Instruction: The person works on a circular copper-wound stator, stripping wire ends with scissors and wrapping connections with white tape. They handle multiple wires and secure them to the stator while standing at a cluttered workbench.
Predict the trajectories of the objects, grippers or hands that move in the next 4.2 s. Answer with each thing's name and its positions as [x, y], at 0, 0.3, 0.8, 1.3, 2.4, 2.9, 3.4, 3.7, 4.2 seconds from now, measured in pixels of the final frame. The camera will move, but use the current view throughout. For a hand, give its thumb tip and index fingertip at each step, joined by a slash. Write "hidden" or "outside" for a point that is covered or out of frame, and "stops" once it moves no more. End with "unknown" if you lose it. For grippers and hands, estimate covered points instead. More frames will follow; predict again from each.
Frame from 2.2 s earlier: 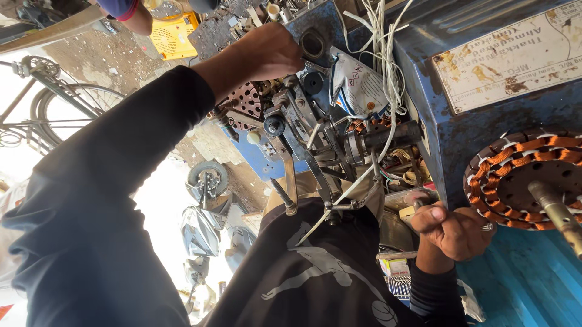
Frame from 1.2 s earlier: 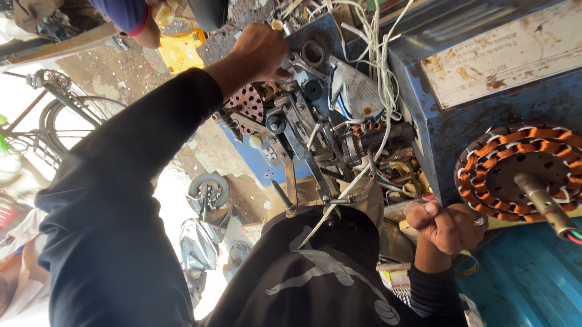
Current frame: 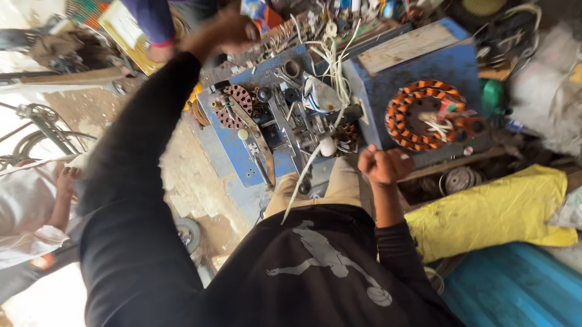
orange-handled scissors: [467, 124] [467, 124] [467, 124] [467, 124] [452, 192] [435, 197] [431, 187] [434, 184] [436, 180]
small piece of white insulating tape: hidden hidden [415, 169] [409, 165] [388, 160] [405, 173] [408, 169] [409, 165] [407, 163]
left hand: [255, 53]/[255, 52] [268, 84]/[265, 80] [390, 176]/[383, 172] [403, 163]/[405, 165] [386, 163]/[392, 167] [401, 175]/[394, 178] [405, 174]/[396, 174] [405, 171]/[395, 170] [401, 167]/[394, 167]
right hand: [375, 144]/[377, 160] [352, 170]/[361, 179] [438, 166]/[435, 154] [425, 157]/[417, 143] [451, 180]/[441, 166] [446, 197]/[429, 181] [440, 188]/[423, 173] [441, 181]/[429, 171] [446, 179]/[434, 169]

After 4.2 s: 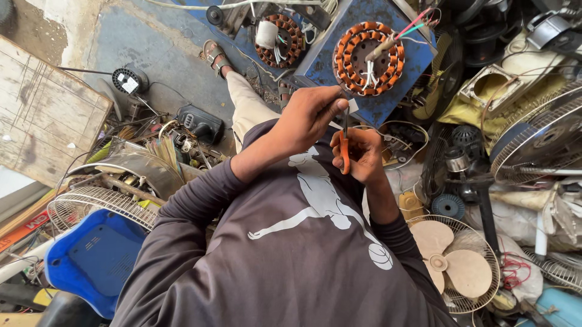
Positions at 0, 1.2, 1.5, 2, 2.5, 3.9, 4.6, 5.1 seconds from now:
orange-handled scissors: [345, 142] [343, 143] [342, 133] [343, 136] [342, 139] [342, 133] [347, 132] [352, 133]
small piece of white insulating tape: [351, 106] [346, 96] [345, 93] [346, 97] stops
left hand: [348, 102]/[334, 105] [340, 99]/[339, 95] [337, 93]/[327, 97] [337, 94]/[332, 99] [334, 98]/[330, 105] [334, 98]/[331, 107] [338, 97]/[333, 106] [339, 102]/[327, 113]
right hand: [333, 159]/[334, 145] [340, 145]/[340, 130] [337, 147]/[332, 127] [335, 150]/[330, 134] [335, 156]/[331, 140] [336, 152]/[333, 137] [349, 152]/[330, 129] [360, 157]/[339, 131]

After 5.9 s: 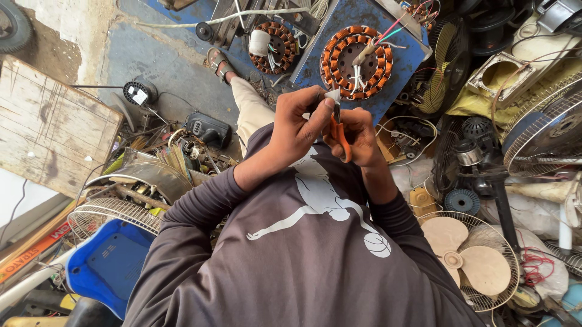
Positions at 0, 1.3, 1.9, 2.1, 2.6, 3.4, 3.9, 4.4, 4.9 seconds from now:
orange-handled scissors: [337, 129] [366, 113] [366, 112] [366, 111] [366, 110] [366, 110] hidden hidden hidden
small piece of white insulating tape: [333, 95] [338, 103] [341, 106] [337, 109] [330, 104] [333, 100] [335, 104] [331, 102] [329, 98]
large copper-wound stator with colored leads: [356, 63] [356, 63] [356, 63] [356, 63] [356, 63] [345, 61] [341, 65] stops
left hand: [331, 99]/[327, 112] [334, 99]/[325, 104] [336, 100]/[334, 103] [331, 102]/[329, 109] [325, 100]/[324, 109] [334, 102]/[330, 92] [332, 112]/[330, 98] [329, 109]/[327, 94] [328, 106]/[323, 94]
right hand: [335, 150]/[326, 132] [365, 110]/[368, 108] [347, 105]/[353, 103] [345, 104]/[351, 105] [385, 90]/[383, 90] [350, 100]/[353, 93] [350, 99]/[354, 90] [350, 102]/[354, 94] [347, 105]/[351, 97]

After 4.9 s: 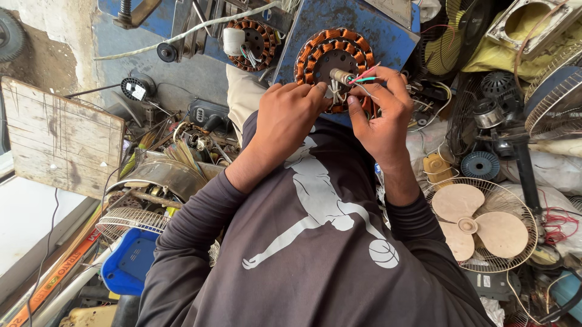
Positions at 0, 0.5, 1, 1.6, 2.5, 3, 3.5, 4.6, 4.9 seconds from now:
large copper-wound stator with colored leads: [336, 71] [339, 66] [343, 65] [334, 83] [333, 70] [340, 51] [344, 53] [348, 54] [349, 57]
left hand: [329, 103]/[321, 90] [331, 99]/[315, 95] [324, 92]/[328, 78] [330, 102]/[332, 93] [322, 103]/[326, 91] [326, 83]/[327, 74] [328, 82]/[328, 73] [333, 83]/[333, 70] [333, 84]/[333, 74]
right hand: [350, 99]/[354, 90] [349, 100]/[351, 91] [349, 102]/[350, 91] [353, 112]/[346, 100] [346, 98]/[353, 92] [349, 91]/[351, 77] [347, 92]/[347, 77] [347, 90]/[347, 77] [344, 87]/[346, 78]

